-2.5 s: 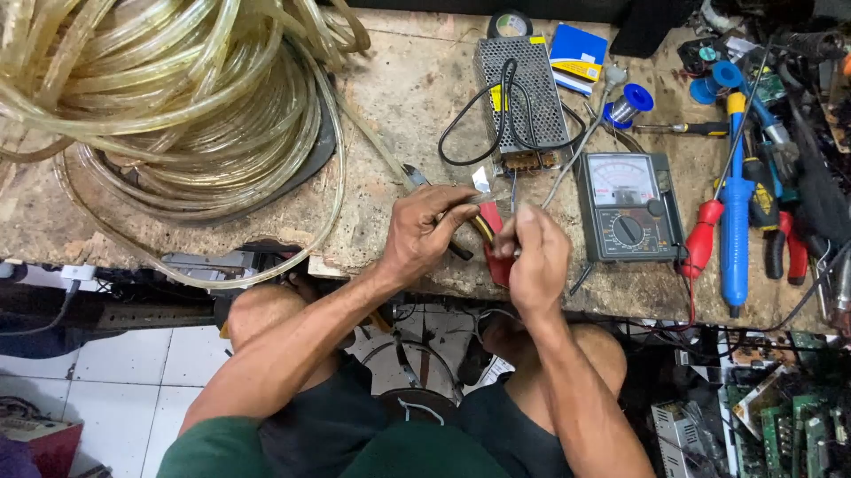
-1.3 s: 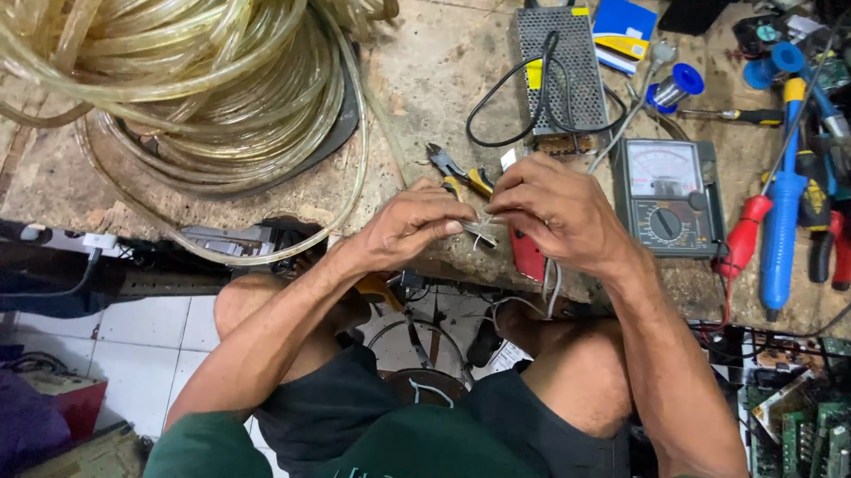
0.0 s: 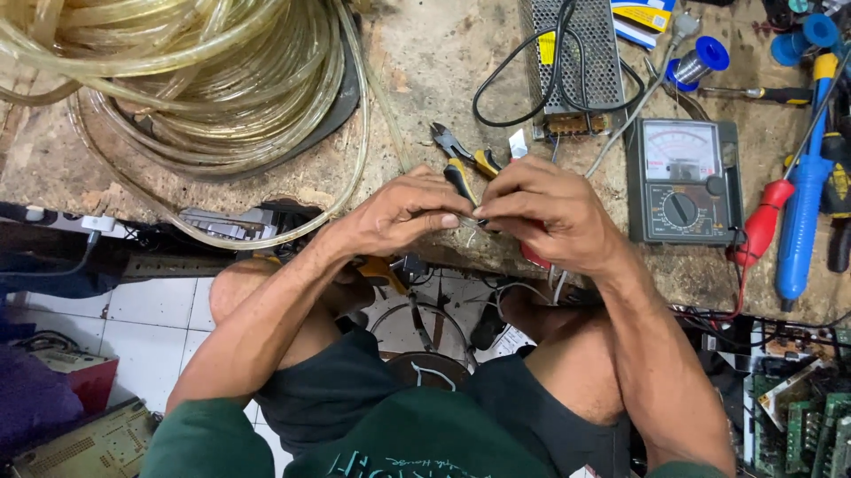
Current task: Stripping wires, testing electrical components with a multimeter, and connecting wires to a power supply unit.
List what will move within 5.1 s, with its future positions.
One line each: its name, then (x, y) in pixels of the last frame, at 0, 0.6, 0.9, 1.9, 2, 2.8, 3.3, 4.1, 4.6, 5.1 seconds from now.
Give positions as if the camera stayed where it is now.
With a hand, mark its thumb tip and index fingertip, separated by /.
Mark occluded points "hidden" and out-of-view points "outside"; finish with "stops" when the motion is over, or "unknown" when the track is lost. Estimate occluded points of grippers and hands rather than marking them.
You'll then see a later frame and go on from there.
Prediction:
clear rope light end: (418, 190) (420, 193) (419, 193) (433, 194) (437, 197) (433, 196) stops
red test probe with lead: hidden hidden hidden hidden hidden hidden hidden (743, 295) (725, 301) (716, 300)
black test probe with lead: hidden hidden hidden hidden hidden hidden hidden hidden (766, 295) (746, 300)
left hand: (457, 222)/(477, 214) (456, 228)/(475, 222) (455, 227)/(473, 222) (469, 233)/(485, 220) (471, 233)/(486, 225) (463, 234)/(483, 227) stops
right hand: (486, 222)/(477, 218) (488, 199)/(495, 212) (490, 219)/(480, 213) (849, 277)/(828, 300) (784, 303)/(783, 309) (705, 205)/(714, 188) (780, 269)/(781, 264) (745, 309)/(739, 320) (774, 310)/(767, 315) (715, 309)/(729, 313)

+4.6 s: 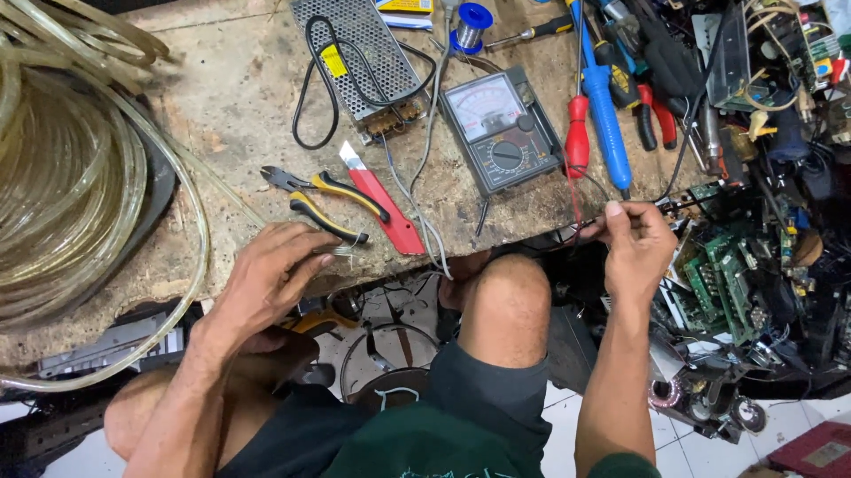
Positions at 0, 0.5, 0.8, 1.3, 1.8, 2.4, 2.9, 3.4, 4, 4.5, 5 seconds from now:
clear rope light end: (282, 236) (282, 237) (281, 238) (279, 239) (280, 240) (286, 238) (306, 242) stops
grey analog multimeter: (500, 131) (500, 131) (500, 131) (500, 131) (500, 131) (527, 136) (513, 143) stops
red test probe with lead: (577, 212) (571, 214) (571, 215) (604, 238) (588, 223) (578, 228) (603, 277) (629, 291) (637, 262) (652, 388) (583, 396)
black test probe with lead: (601, 194) (589, 205) (588, 208) (617, 206) (578, 236) (558, 240) (556, 293) (594, 276) (591, 270) (568, 386) (504, 324)
left hand: (327, 263)/(338, 246) (327, 262)/(338, 247) (327, 264)/(335, 250) (323, 263)/(336, 249) (327, 260)/(338, 249) (326, 257)/(333, 242) (489, 356)/(507, 322) (631, 271)/(633, 302) (625, 218)/(639, 247) (632, 320)/(623, 259) (464, 341)/(478, 318)
right hand: (612, 203)/(609, 209) (572, 223)/(582, 221) (565, 236)/(575, 231) (624, 226)/(615, 220) (585, 234)/(596, 226) (535, 265)/(537, 259) (571, 304)/(566, 300) (599, 326)/(606, 315) (565, 331)/(563, 325) (663, 377)/(629, 376) (581, 394)/(537, 347)

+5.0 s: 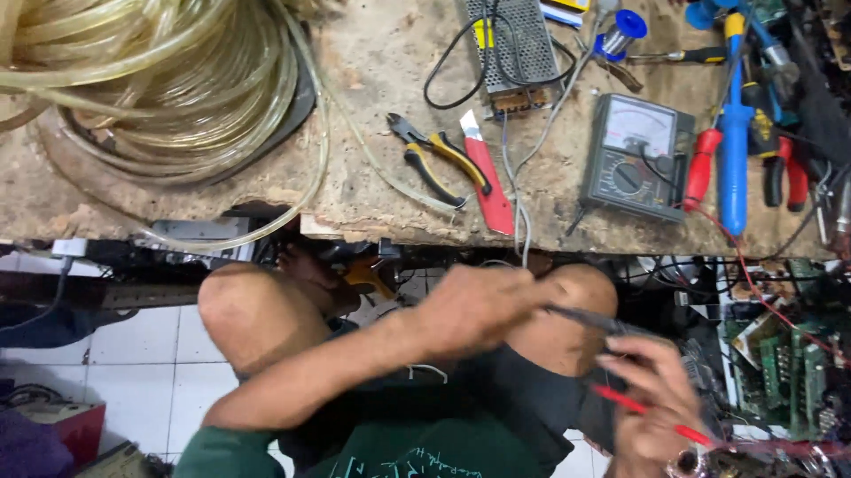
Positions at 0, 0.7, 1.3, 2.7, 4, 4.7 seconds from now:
clear rope light end: (407, 193) (401, 181) (402, 140) (418, 168) stops
red test probe with lead: (649, 413) (604, 238) (569, 198) (528, 219) (520, 212) (554, 217)
black test probe with lead: (588, 319) (552, 186) (514, 153) (527, 187) stops
left hand: (543, 322)/(565, 304) (446, 198)/(456, 192) (460, 145)/(473, 138) (463, 170)/(471, 169) stops
right hand: (654, 407)/(608, 355) (589, 206)/(578, 177) (550, 169)/(545, 148) (494, 214)/(493, 198) (486, 205)/(492, 200) (514, 206)/(523, 200)

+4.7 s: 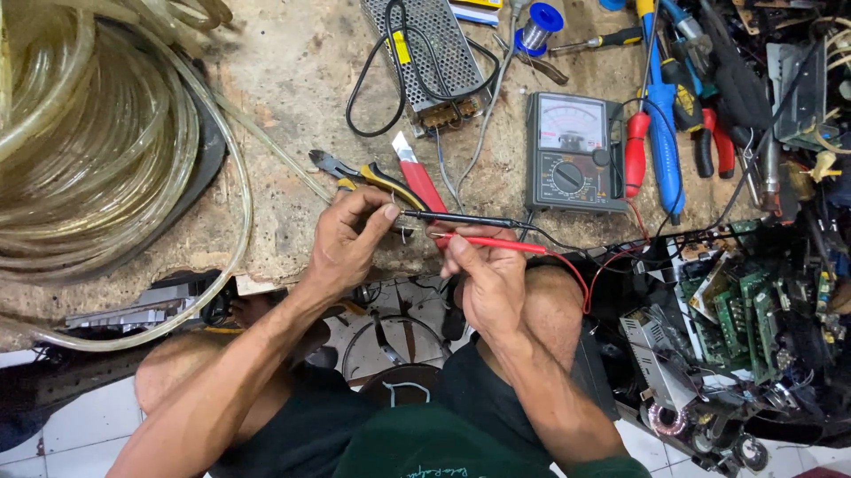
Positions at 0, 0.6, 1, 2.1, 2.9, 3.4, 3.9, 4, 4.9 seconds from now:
red test probe with lead: (495, 243) (485, 256) (455, 270) (451, 264) stops
right hand: (451, 238)/(460, 230) (455, 248)/(452, 233) (423, 252)/(427, 243) stops

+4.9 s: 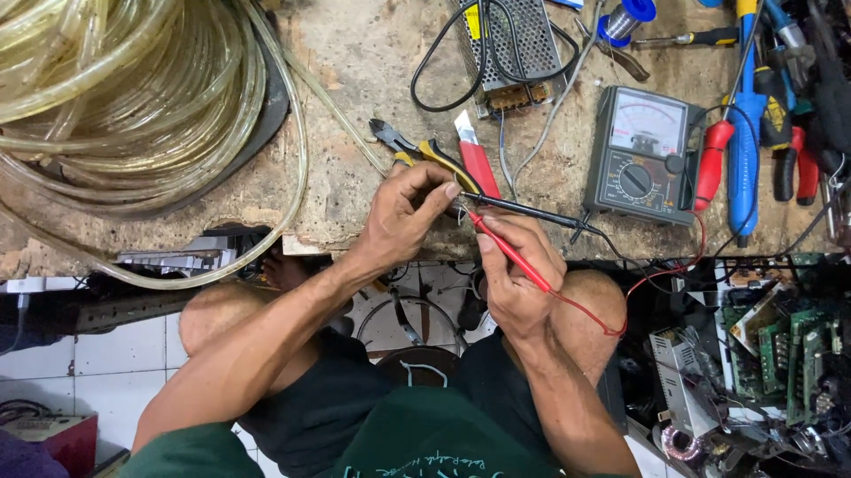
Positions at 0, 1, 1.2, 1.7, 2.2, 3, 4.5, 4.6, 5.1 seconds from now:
red test probe with lead: (511, 252) (513, 254) (516, 255) (518, 255) (518, 256) (530, 220) (520, 212) stops
black test probe with lead: (524, 210) (523, 210) (525, 209) (525, 209) (523, 209) (539, 223) (527, 220) stops
right hand: (485, 231)/(487, 223) (485, 231)/(487, 223) (488, 233)/(491, 223) (489, 233)/(490, 224) (491, 234)/(494, 224) (500, 211)/(501, 194) (511, 217)/(527, 195) stops

